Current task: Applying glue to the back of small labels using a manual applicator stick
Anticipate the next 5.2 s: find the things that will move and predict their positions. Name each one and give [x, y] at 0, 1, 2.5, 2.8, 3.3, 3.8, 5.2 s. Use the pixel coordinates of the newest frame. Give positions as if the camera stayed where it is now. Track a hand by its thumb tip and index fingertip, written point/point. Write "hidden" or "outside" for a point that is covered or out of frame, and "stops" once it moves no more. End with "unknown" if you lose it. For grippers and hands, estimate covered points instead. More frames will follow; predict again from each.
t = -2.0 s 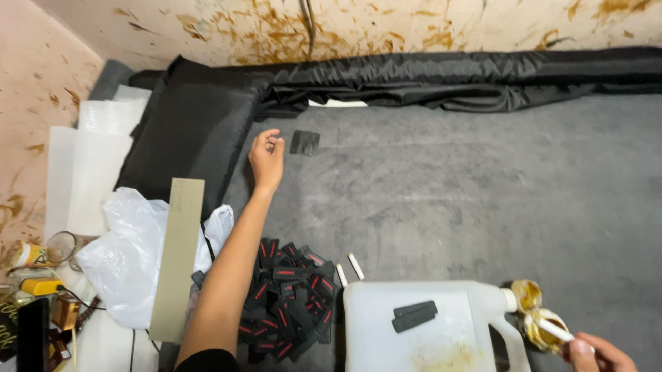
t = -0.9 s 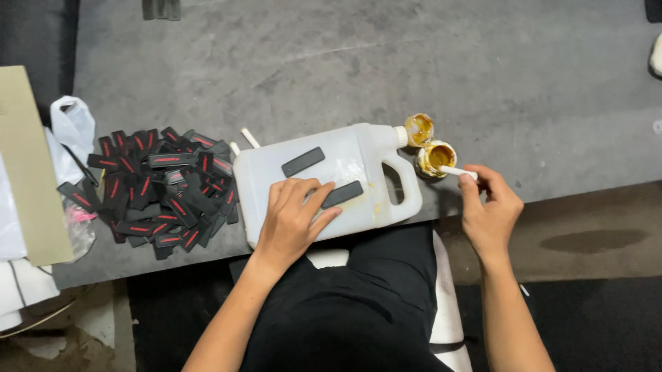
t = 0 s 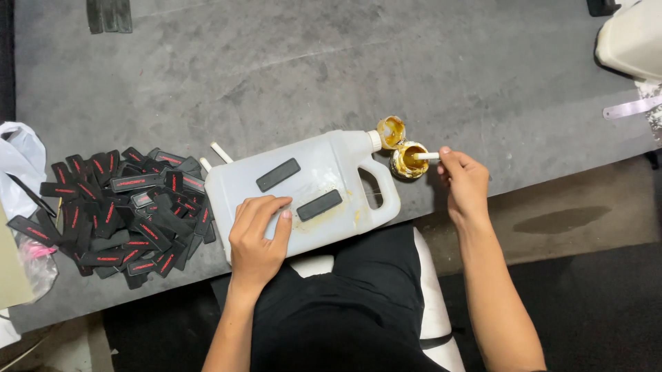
white glue applicator stick: [430, 156] [490, 170] [307, 214] [306, 211] [323, 200] [315, 204] [337, 206]
black rectangular label: [319, 205] [313, 209] [303, 210] [306, 208] [310, 206] stops
left hand: [285, 208]/[290, 200] [293, 223]/[288, 210] [269, 218]/[277, 205] [290, 221]/[283, 210] [294, 219]/[287, 212] stops
right hand: [443, 150]/[437, 157] [516, 175]/[514, 167] [316, 211]/[312, 210] [316, 211]/[311, 210] [328, 200]/[324, 199] [325, 204]/[320, 205] [346, 207]/[341, 208]

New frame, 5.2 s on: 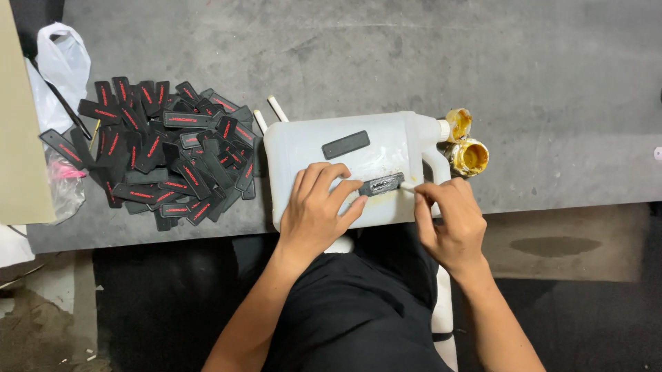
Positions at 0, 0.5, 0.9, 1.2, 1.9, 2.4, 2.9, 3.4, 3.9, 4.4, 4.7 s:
white glue applicator stick: [412, 188] [395, 196] [413, 187] [410, 189] [392, 187] [365, 192] [363, 186] [365, 192] [373, 196] [385, 194] [392, 190]
left hand: [364, 193]/[357, 186] [364, 193]/[358, 185] [363, 193]/[357, 185] [362, 193]/[357, 184] [330, 179]/[345, 170] [321, 177]/[339, 168] [318, 177]/[337, 168] [318, 177]/[337, 168] [329, 181]/[342, 172] [337, 182]/[347, 174] [337, 183]/[348, 172]
right hand: [420, 190]/[416, 191] [404, 199]/[400, 198] [419, 186]/[416, 186] [418, 190]/[414, 190] [396, 192]/[392, 189] [376, 193]/[372, 192] [376, 189]/[369, 188] [375, 194]/[369, 193] [384, 197]/[378, 196] [392, 199]/[387, 197] [401, 195]/[398, 193]

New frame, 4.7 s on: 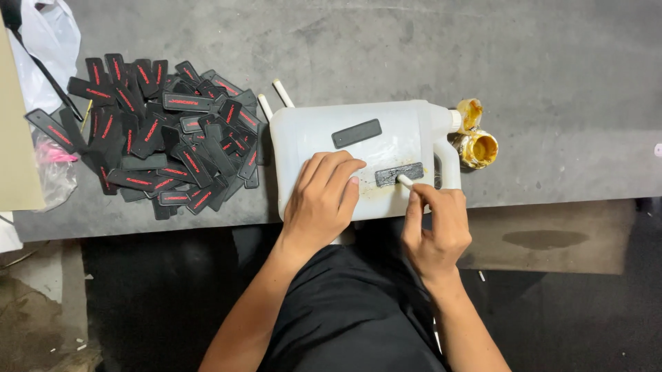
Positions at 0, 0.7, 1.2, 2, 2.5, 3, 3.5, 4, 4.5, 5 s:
white glue applicator stick: [409, 184] [395, 184] [412, 187] [440, 183] [441, 210] [441, 189] [405, 175] [398, 188] [408, 183] [410, 181]
black rectangular label: [399, 175] [399, 175] [399, 175] [400, 175] [392, 181] [367, 174] stops
left hand: [353, 175]/[363, 164] [353, 174]/[364, 164] [356, 175]/[365, 164] [376, 189]/[377, 173] [378, 191]/[375, 180] [346, 172]/[358, 141] [348, 198]/[351, 169] [346, 212]/[336, 176] [354, 207]/[345, 174] [358, 201]/[351, 171]
right hand: [417, 189]/[414, 187] [401, 191]/[395, 189] [416, 191]/[412, 188] [449, 190]/[445, 189] [455, 213]/[449, 211] [461, 195]/[454, 188] [422, 175]/[411, 169] [414, 189]/[403, 182] [423, 187]/[414, 178] [424, 185]/[415, 175]

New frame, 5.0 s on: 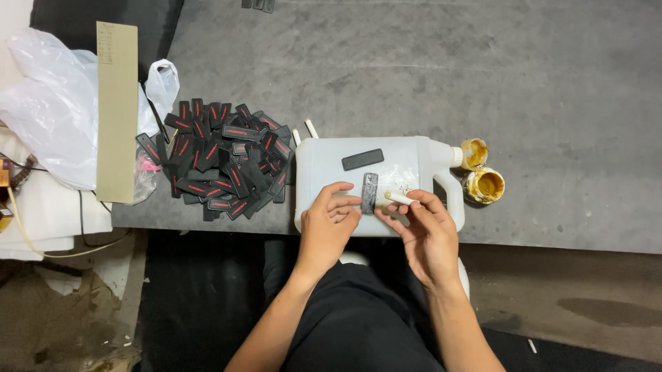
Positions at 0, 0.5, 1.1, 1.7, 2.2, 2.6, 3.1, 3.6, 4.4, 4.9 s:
white glue applicator stick: [402, 199] [403, 200] [402, 201] [403, 200] [419, 190] [428, 118] [338, 3] outside outside outside
black rectangular label: [369, 193] [370, 193] [370, 194] [369, 193] [344, 169] [293, 13] outside [283, 4] outside outside
left hand: [357, 213]/[353, 188] [353, 213]/[349, 190] [359, 216]/[359, 194] [361, 214]/[359, 196] [333, 190]/[334, 170] [279, 30]/[282, 16] [273, 11]/outside [282, 35]/[281, 23] [280, 31]/[276, 16] [283, 37]/[282, 24]
right hand: [415, 204]/[408, 195] [415, 205]/[408, 196] [414, 206]/[407, 196] [415, 204]/[408, 196] [431, 195]/[426, 187] [440, 122]/[434, 116] [349, 1]/outside outside outside outside

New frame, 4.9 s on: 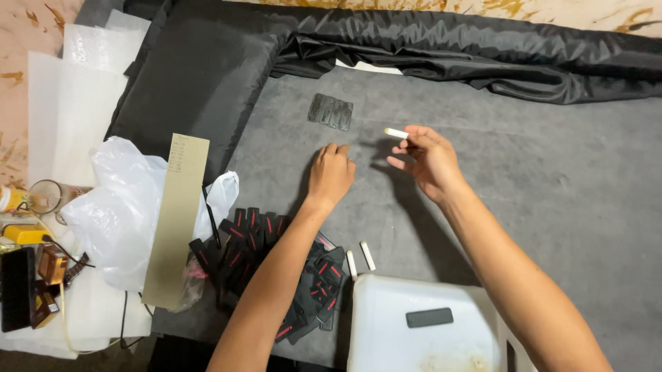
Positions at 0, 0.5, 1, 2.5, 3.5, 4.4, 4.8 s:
white glue applicator stick: [398, 133] [572, 348] outside outside outside outside outside
black rectangular label: [429, 317] [427, 320] [466, 369] outside stops
left hand: [347, 162]/[346, 149] [427, 346]/[429, 325] outside outside outside outside outside
right hand: [411, 135]/[407, 131] [590, 358]/[585, 346] outside outside outside outside outside

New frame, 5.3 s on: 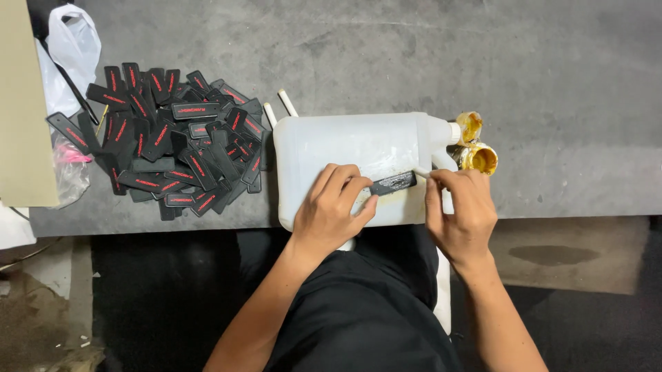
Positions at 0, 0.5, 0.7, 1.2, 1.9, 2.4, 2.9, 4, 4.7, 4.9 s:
white glue applicator stick: [425, 175] [422, 185] [427, 190] [402, 197] [383, 200] [395, 185] [389, 184] [375, 195] [386, 200] [392, 195]
left hand: [372, 191]/[368, 186] [373, 192]/[368, 188] [373, 193]/[368, 189] [359, 182]/[365, 180] [350, 179]/[358, 174] [350, 179]/[356, 173] [343, 175]/[355, 171] [337, 173]/[354, 169] [341, 175]/[356, 171] [343, 175]/[356, 171]
right hand: [434, 177]/[430, 177] [432, 187]/[428, 188] [434, 194]/[430, 193] [411, 200]/[409, 201] [395, 201]/[391, 200] [401, 190]/[397, 191] [396, 188]/[391, 188] [392, 198]/[382, 200] [400, 202]/[392, 206] [402, 200]/[395, 200]

